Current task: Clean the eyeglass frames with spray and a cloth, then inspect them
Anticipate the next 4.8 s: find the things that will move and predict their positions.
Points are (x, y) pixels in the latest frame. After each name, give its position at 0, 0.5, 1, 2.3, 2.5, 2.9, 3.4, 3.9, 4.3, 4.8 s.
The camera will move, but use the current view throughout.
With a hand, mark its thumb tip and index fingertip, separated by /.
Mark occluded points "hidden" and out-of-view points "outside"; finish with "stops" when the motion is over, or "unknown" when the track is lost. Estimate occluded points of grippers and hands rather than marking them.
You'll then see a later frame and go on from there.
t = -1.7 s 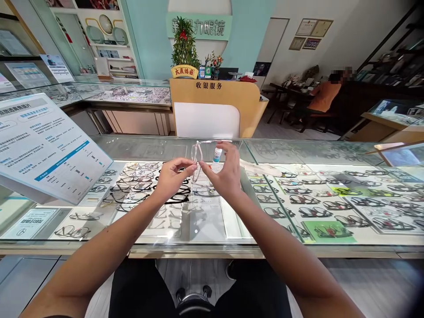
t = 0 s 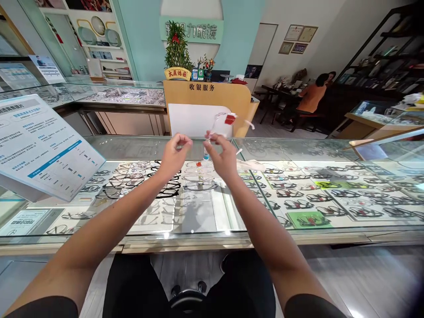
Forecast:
clear pink eyeglasses with red tag: (217, 129) (247, 125) (227, 128) (178, 155) (189, 149) (191, 146) (219, 134) (242, 131) (252, 128) (290, 125)
small white spray bottle: (207, 154) (209, 150) (187, 144) (167, 159) (174, 166) (175, 164) (146, 145) (151, 149) stops
left hand: (193, 142)/(192, 144) (215, 153)/(208, 146) (196, 137)/(191, 145) (171, 145)/(170, 169) (181, 153)/(171, 176) (176, 150)/(174, 171) (151, 148)/(149, 144) (153, 154)/(151, 148) (156, 147)/(144, 131) (250, 169)/(255, 169)
right hand: (204, 142)/(203, 137) (234, 130)/(230, 129) (219, 134)/(214, 136) (178, 164)/(172, 170) (189, 153)/(181, 157) (192, 150)/(184, 154) (220, 133)/(214, 137) (240, 128)/(233, 133) (251, 125)/(243, 130) (289, 121)/(276, 122)

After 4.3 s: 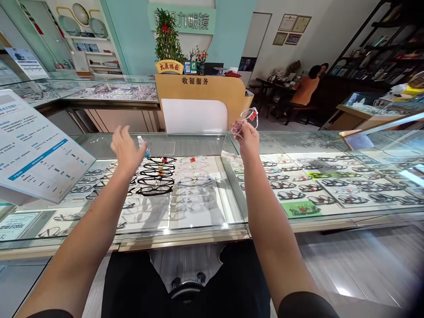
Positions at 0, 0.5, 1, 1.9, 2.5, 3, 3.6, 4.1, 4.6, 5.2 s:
clear pink eyeglasses with red tag: (244, 121) (281, 117) (278, 114) (186, 136) (183, 139) (183, 140) (183, 141) (181, 144) (181, 144) (177, 143)
beige cleaning cloth: (230, 157) (248, 156) (229, 143) (178, 166) (178, 168) (179, 169) (177, 164) (172, 168) (169, 169) (166, 163)
left hand: (148, 144)/(134, 128) (244, 162)/(248, 162) (243, 133)/(238, 136) (176, 147)/(183, 153) (185, 160)/(188, 162) (186, 158)/(188, 155) (185, 156)/(183, 162) (176, 149)/(178, 162) (181, 152)/(183, 159) (165, 139)/(166, 154)
right hand: (243, 118)/(235, 123) (280, 113)/(268, 114) (278, 110)/(266, 112) (188, 139)/(181, 143) (183, 143)/(177, 148) (181, 145)/(175, 149) (180, 146)/(175, 147) (178, 149)/(174, 168) (177, 148)/(176, 167) (182, 146)/(174, 157)

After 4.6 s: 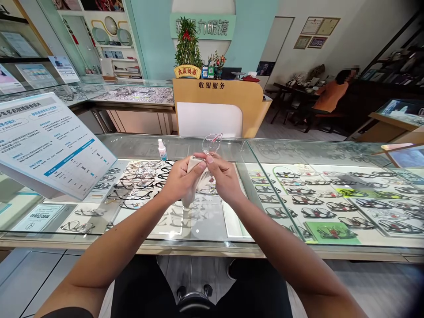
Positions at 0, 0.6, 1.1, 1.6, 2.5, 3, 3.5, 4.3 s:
clear pink eyeglasses with red tag: (209, 151) (205, 150) (197, 154) (196, 150) (192, 151) (215, 147) (204, 157) (225, 78)
beige cleaning cloth: (194, 178) (189, 169) (187, 166) (192, 163) (190, 165) (174, 157) (183, 163) (150, 95)
left hand: (210, 161)/(207, 166) (192, 145)/(188, 160) (191, 146)/(191, 156) (204, 160)/(199, 157) (208, 159)/(196, 164) (175, 136)/(182, 142) (208, 169)/(196, 143) (207, 103)/(165, 37)
right hand: (207, 156)/(201, 175) (211, 154)/(199, 164) (199, 164)/(191, 174) (201, 164)/(196, 174) (201, 165)/(195, 181) (220, 148)/(209, 163) (211, 157)/(210, 174) (239, 105)/(282, 36)

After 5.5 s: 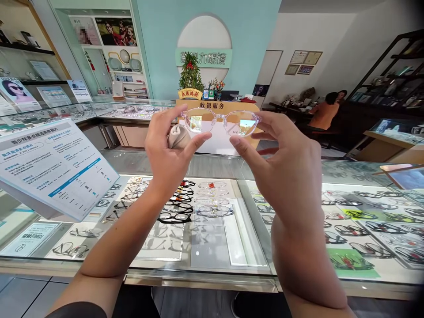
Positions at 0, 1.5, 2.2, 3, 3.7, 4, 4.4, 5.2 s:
left hand: (210, 138)/(187, 107) (204, 134)/(182, 106) (205, 136)/(181, 104) (208, 145)/(184, 109) (208, 141)/(182, 106) (207, 140)/(184, 106) (209, 140)/(186, 108) (209, 146)/(188, 109)
right hand: (232, 139)/(246, 115) (238, 132)/(243, 112) (259, 118)/(248, 119) (259, 119)/(247, 121) (260, 117)/(246, 118) (264, 118)/(252, 116) stops

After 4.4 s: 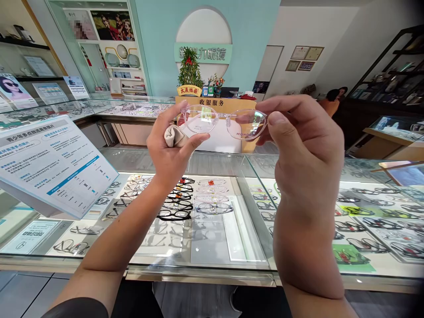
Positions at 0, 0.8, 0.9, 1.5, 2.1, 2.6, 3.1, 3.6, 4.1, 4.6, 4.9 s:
clear pink eyeglasses with red tag: (223, 122) (223, 120) (223, 121) (222, 133) (225, 124) (217, 120) (231, 146) (225, 219) stops
beige cleaning cloth: (174, 137) (172, 136) (172, 137) (182, 138) (193, 143) (193, 144) (195, 151) (214, 217) stops
left hand: (209, 137)/(186, 104) (209, 142)/(188, 104) (211, 144)/(187, 105) (219, 149)/(206, 110) (226, 139)/(213, 139) (229, 139)/(217, 138) (220, 160)/(215, 163) (218, 223)/(212, 225) (214, 220)/(210, 224) stops
right hand: (267, 114)/(256, 113) (266, 115)/(255, 114) (267, 115)/(255, 114) (231, 135)/(230, 138) (228, 133)/(227, 135) (216, 138)/(217, 138) (240, 161)/(236, 154) (237, 173)/(235, 170) (234, 175)/(232, 173) stops

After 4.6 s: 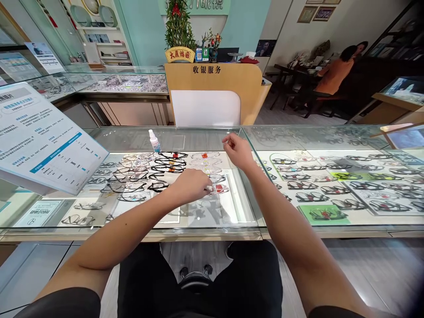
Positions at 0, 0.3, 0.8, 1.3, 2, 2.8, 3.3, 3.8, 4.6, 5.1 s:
beige cleaning cloth: (209, 188) (208, 187) (202, 173) (205, 176) (181, 151) (182, 148) (186, 150) (189, 153) (179, 146) (185, 160)
translucent gray eyeglasses with yellow tag: (213, 178) (213, 178) (213, 178) (212, 177) (198, 138) (196, 139) (199, 142) (202, 143) (192, 136) (208, 133)
left hand: (208, 188)/(203, 192) (209, 187)/(203, 191) (205, 174)/(202, 175) (206, 176)/(203, 179) (198, 140)/(196, 144) (200, 142)/(198, 145) (202, 146)/(201, 149) (205, 148)/(204, 150) (197, 137)/(195, 142) (200, 142)/(200, 139)
right hand: (225, 146)/(223, 145) (225, 147)/(223, 145) (225, 147)/(223, 145) (226, 146)/(224, 144) (201, 149)/(205, 154) (208, 143)/(211, 150) (213, 140)/(231, 126) (217, 146)/(231, 120) (208, 155)/(207, 135) (202, 152)/(201, 142)

